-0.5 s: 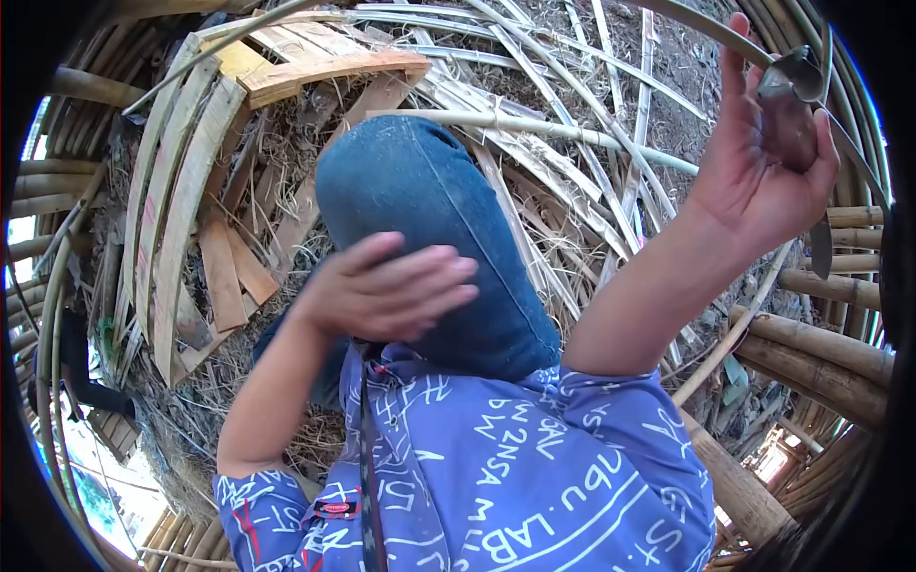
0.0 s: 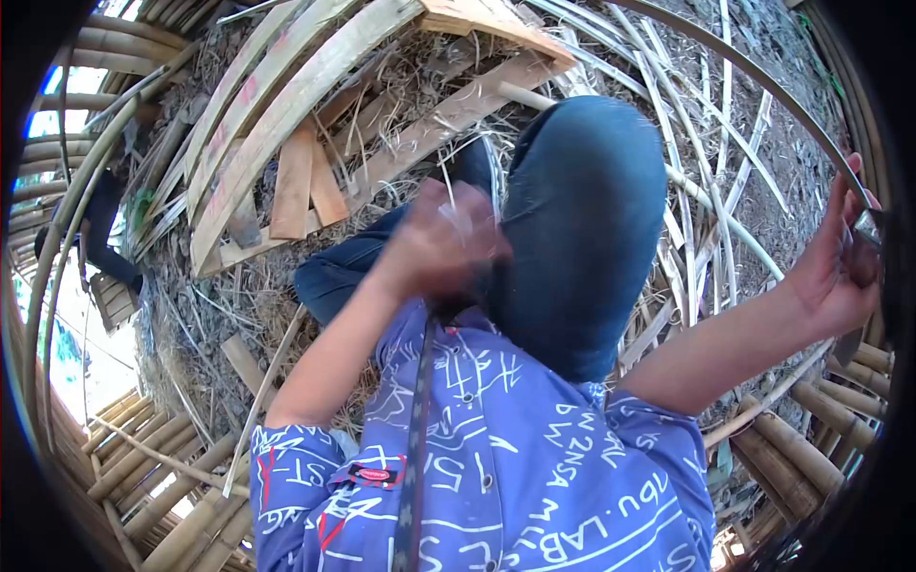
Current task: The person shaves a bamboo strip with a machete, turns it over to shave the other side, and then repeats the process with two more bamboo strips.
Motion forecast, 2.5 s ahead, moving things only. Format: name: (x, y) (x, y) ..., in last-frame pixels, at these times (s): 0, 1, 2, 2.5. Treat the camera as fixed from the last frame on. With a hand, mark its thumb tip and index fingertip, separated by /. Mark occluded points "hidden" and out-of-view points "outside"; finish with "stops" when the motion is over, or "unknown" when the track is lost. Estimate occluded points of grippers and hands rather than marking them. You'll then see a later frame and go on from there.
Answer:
machete: (863, 255) (753, 233) (614, 56) (526, 110)
long flat bamboo strip: (759, 74) (583, 225) (618, 208) (685, 178)
left hand: (456, 254)/(476, 237) (412, 294)/(379, 296) (472, 268)/(453, 299) (467, 279)/(471, 310)
right hand: (877, 247)/(871, 216) (754, 206)/(758, 197) (678, 236)/(693, 222) (675, 229)/(697, 223)

